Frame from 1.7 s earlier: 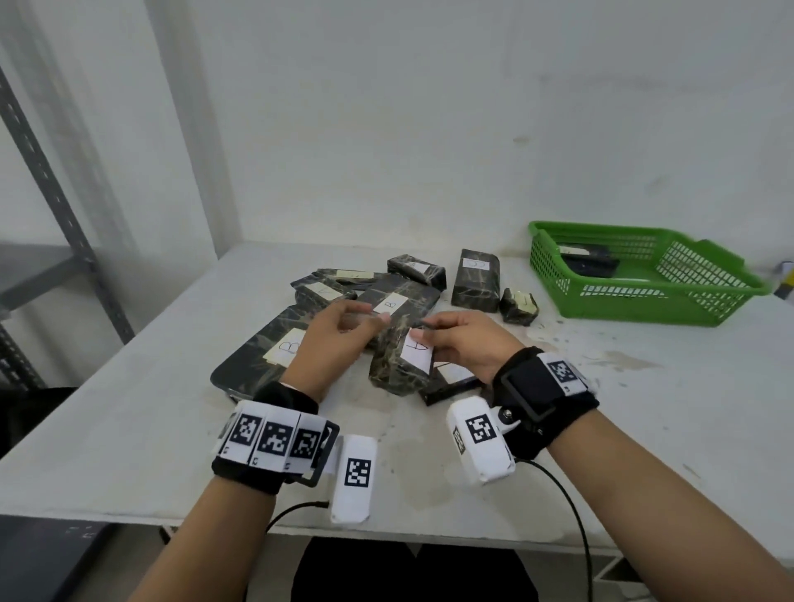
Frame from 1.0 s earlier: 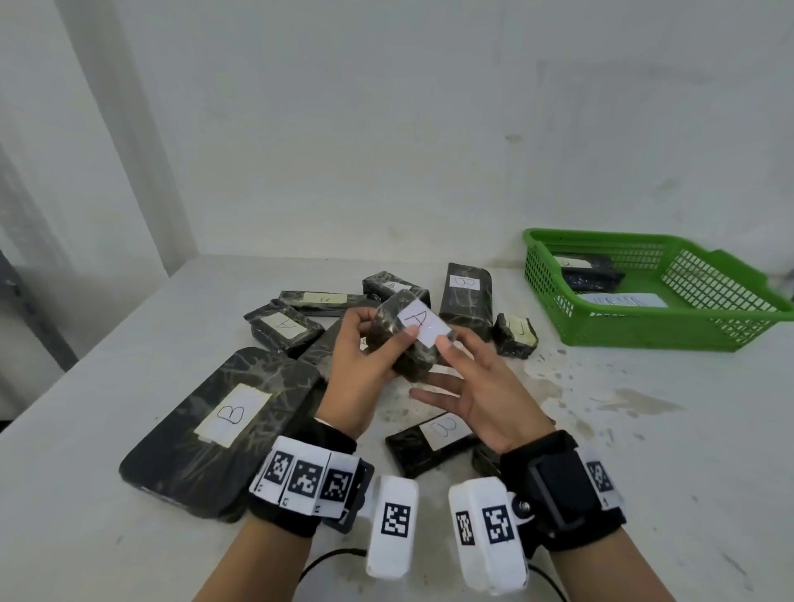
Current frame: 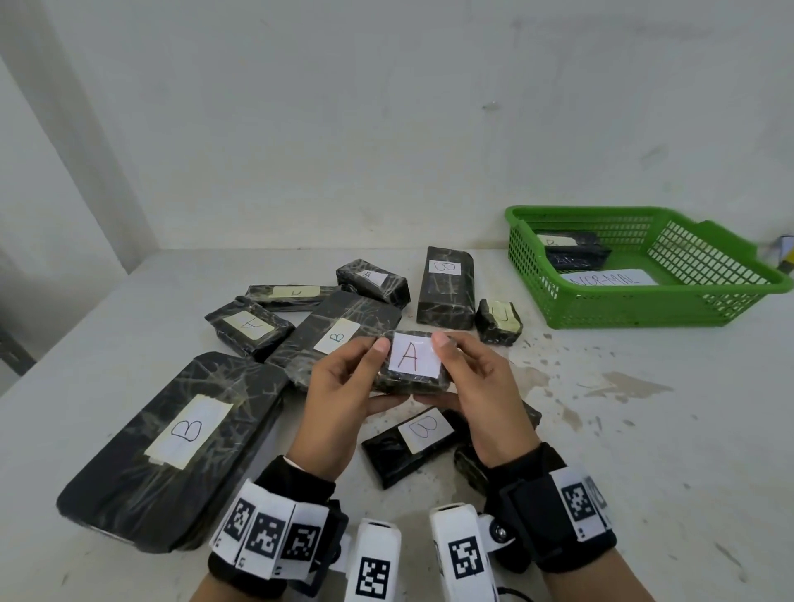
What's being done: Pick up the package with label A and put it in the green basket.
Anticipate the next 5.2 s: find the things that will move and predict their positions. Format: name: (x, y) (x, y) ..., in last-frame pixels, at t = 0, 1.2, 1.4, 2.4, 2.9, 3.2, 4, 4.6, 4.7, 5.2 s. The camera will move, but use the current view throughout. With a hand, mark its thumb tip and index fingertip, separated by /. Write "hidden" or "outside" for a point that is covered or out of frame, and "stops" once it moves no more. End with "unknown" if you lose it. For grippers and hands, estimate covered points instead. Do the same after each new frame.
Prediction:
small black wrapped package with white label A: (411, 361) (414, 355) (408, 363) (407, 349) (400, 364) (403, 371) (394, 365) (386, 356) (382, 353) (394, 366)
left hand: (382, 346)/(401, 345) (381, 344)/(403, 344) (382, 342)/(388, 363) (381, 344)/(378, 322) (367, 337)/(377, 347) (372, 340)/(384, 350) (369, 339)/(376, 357) (359, 327)/(370, 344) (355, 330)/(363, 350) (373, 339)/(380, 351)
right hand: (436, 336)/(421, 338) (438, 338)/(424, 327) (427, 348)/(417, 340) (438, 339)/(422, 326) (427, 348)/(419, 338) (431, 344)/(421, 349) (415, 356)/(416, 345) (413, 356)/(410, 328) (404, 362)/(405, 330) (416, 359)/(426, 351)

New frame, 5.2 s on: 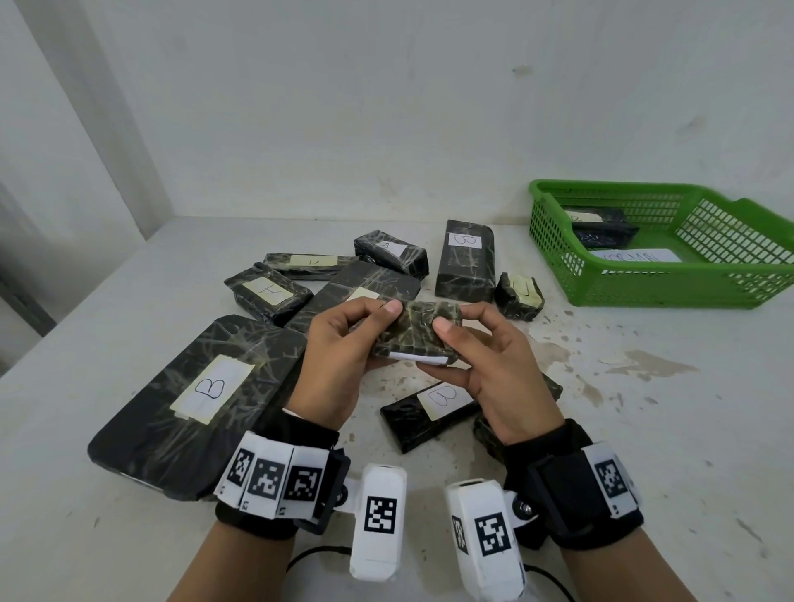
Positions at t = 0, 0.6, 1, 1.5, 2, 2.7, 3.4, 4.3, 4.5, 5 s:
small black wrapped package with white label A: (418, 331) (429, 342) (431, 332) (425, 320) (428, 335) (435, 335) (429, 334) (433, 335) (430, 339) (417, 313)
left hand: (397, 304)/(404, 316) (428, 326)/(416, 323) (404, 294)/(407, 285) (401, 298)/(408, 287) (401, 303)/(415, 316) (414, 303)/(425, 326) (407, 314)/(418, 318) (412, 318)/(423, 304) (407, 319)/(420, 293) (390, 304)/(394, 278)
right hand: (442, 323)/(451, 317) (453, 313)/(453, 330) (447, 320)/(466, 284) (448, 317)/(438, 296) (455, 315)/(442, 320) (452, 315)/(446, 321) (451, 318)/(447, 321) (482, 296)/(448, 292) (467, 301)/(430, 309) (451, 325)/(447, 276)

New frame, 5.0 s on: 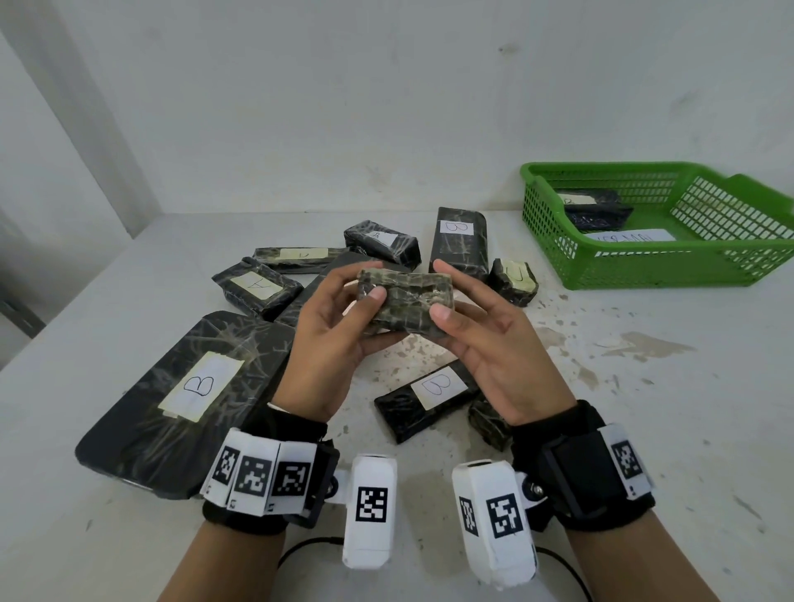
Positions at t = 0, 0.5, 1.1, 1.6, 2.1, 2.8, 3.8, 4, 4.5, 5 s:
small black wrapped package with white label A: (406, 302) (409, 306) (415, 313) (425, 328) (435, 314) (418, 303) (421, 288) (421, 297) (432, 312) (432, 315)
left hand: (377, 294)/(382, 267) (388, 285)/(386, 270) (391, 294)/(390, 286) (414, 310)/(404, 298) (420, 318)/(411, 285) (400, 301)/(393, 271) (391, 284)/(387, 272) (416, 312)/(405, 280) (420, 311)/(420, 288) (412, 304)/(414, 292)
right hand: (440, 312)/(436, 263) (440, 314)/(433, 268) (452, 295)/(430, 284) (434, 307)/(435, 302) (445, 301)/(445, 291) (443, 301)/(441, 274) (447, 297)/(450, 269) (440, 295)/(446, 271) (457, 287)/(434, 277) (469, 284)/(430, 280)

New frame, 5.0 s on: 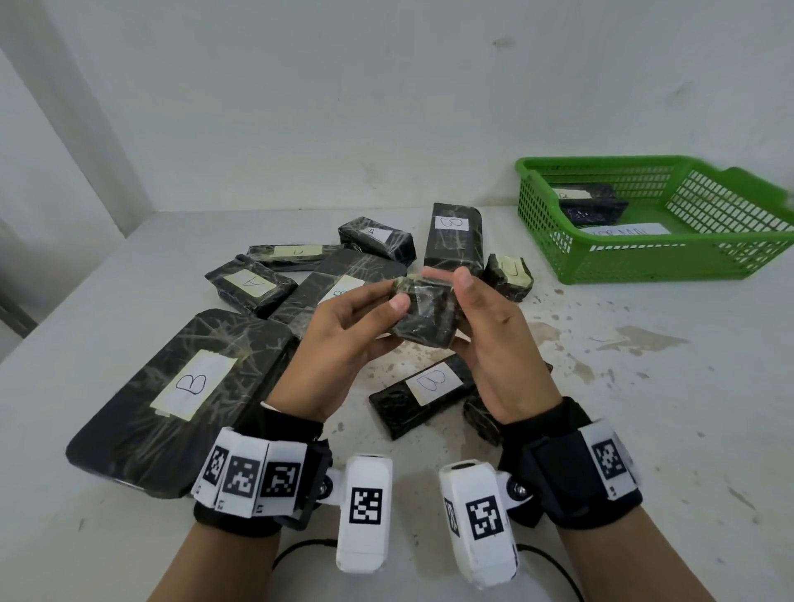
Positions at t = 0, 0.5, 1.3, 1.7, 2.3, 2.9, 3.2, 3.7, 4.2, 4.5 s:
small black wrapped package with white label A: (426, 310) (435, 307) (430, 300) (425, 299) (407, 302) (411, 300) (418, 301) (422, 317) stops
left hand: (405, 299)/(408, 288) (415, 309)/(418, 291) (404, 295)/(418, 288) (400, 295)/(417, 289) (388, 299)/(397, 274) (407, 306)/(397, 283) (409, 325)/(400, 260) (412, 321)/(417, 285) (424, 317)/(421, 292) (424, 309)/(407, 299)
right hand: (462, 278)/(424, 275) (451, 277)/(431, 278) (440, 288)/(425, 273) (424, 300)/(419, 274) (440, 275)/(426, 255) (415, 309)/(432, 259) (451, 281)/(429, 271) (453, 285)/(428, 292) (438, 293)/(427, 303) (424, 304)/(419, 303)

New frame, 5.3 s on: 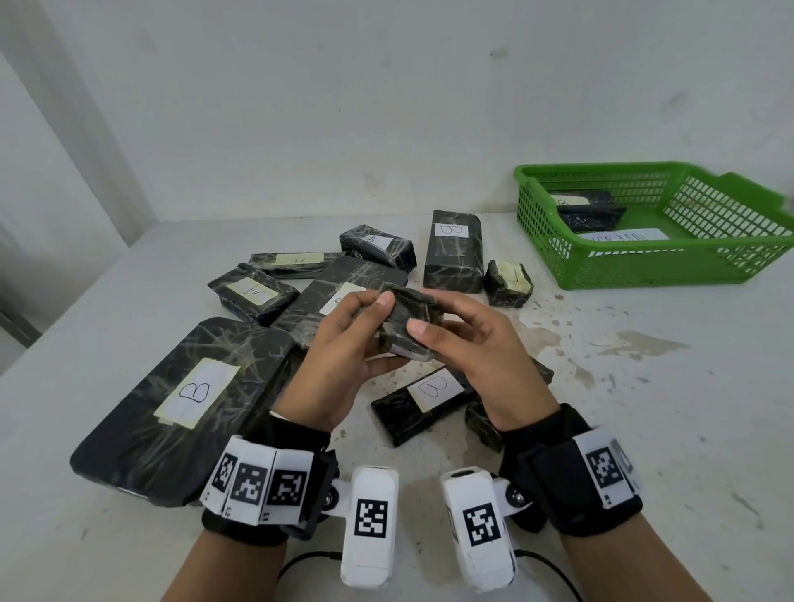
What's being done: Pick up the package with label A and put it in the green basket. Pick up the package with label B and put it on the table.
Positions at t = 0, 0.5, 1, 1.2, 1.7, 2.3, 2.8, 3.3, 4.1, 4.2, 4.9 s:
small black wrapped package with white label A: (409, 323) (416, 300) (491, 257) (556, 237) (614, 168) (564, 223) (565, 224) (574, 219) stops
long black wrapped box with white label B: (454, 251) (454, 251) (454, 251) (454, 251) (454, 251) (454, 251) (454, 251) (454, 251) (449, 244) (453, 237) (410, 286)
left hand: (391, 301)/(399, 302) (368, 280)/(412, 300) (468, 257)/(476, 263) (541, 234)/(540, 250) (569, 204)/(533, 209) (566, 230)/(558, 200) (565, 228)/(552, 206) (503, 200)/(502, 205) (381, 262)/(386, 259) (381, 263)/(386, 260) (381, 244)/(391, 257)
right hand: (410, 324)/(409, 294) (424, 317)/(433, 274) (512, 259)/(506, 239) (579, 251)/(569, 230) (627, 162)/(623, 173) (570, 220)/(581, 226) (578, 220)/(581, 222) (575, 173)/(577, 179) (416, 251)/(446, 247) (424, 236)/(444, 238) (431, 332)/(422, 249)

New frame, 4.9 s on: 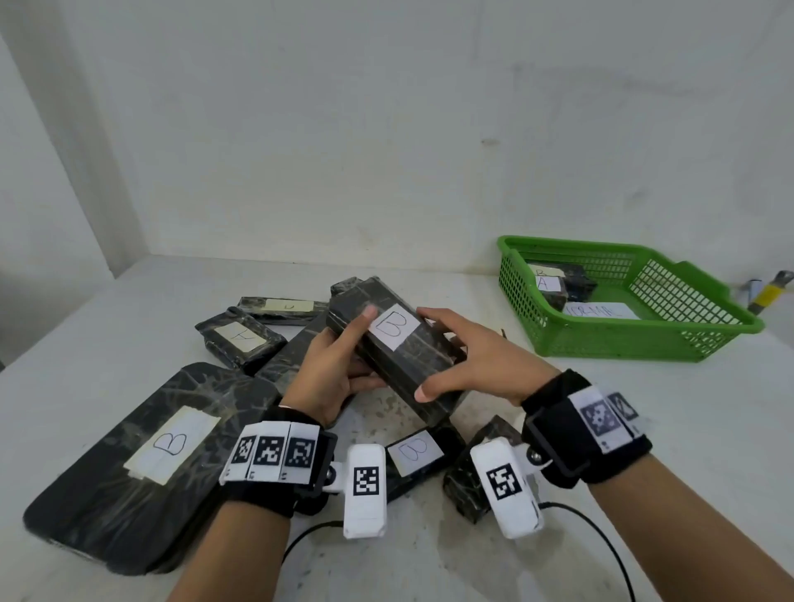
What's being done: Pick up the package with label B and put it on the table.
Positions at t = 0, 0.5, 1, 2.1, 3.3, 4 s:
long black wrapped box with white label B: (398, 348) (393, 320) (413, 346) (419, 354) (418, 342) (424, 329)
left hand: (374, 306)/(381, 316) (361, 313)/(364, 310) (358, 321)/(370, 319) (388, 333)/(378, 332) (388, 337)/(375, 320) (367, 336)/(371, 318)
right hand: (415, 395)/(412, 311) (446, 338)/(451, 319) (495, 315)/(456, 317) (459, 329)/(465, 321) (446, 353)/(458, 316) (471, 349)/(469, 310)

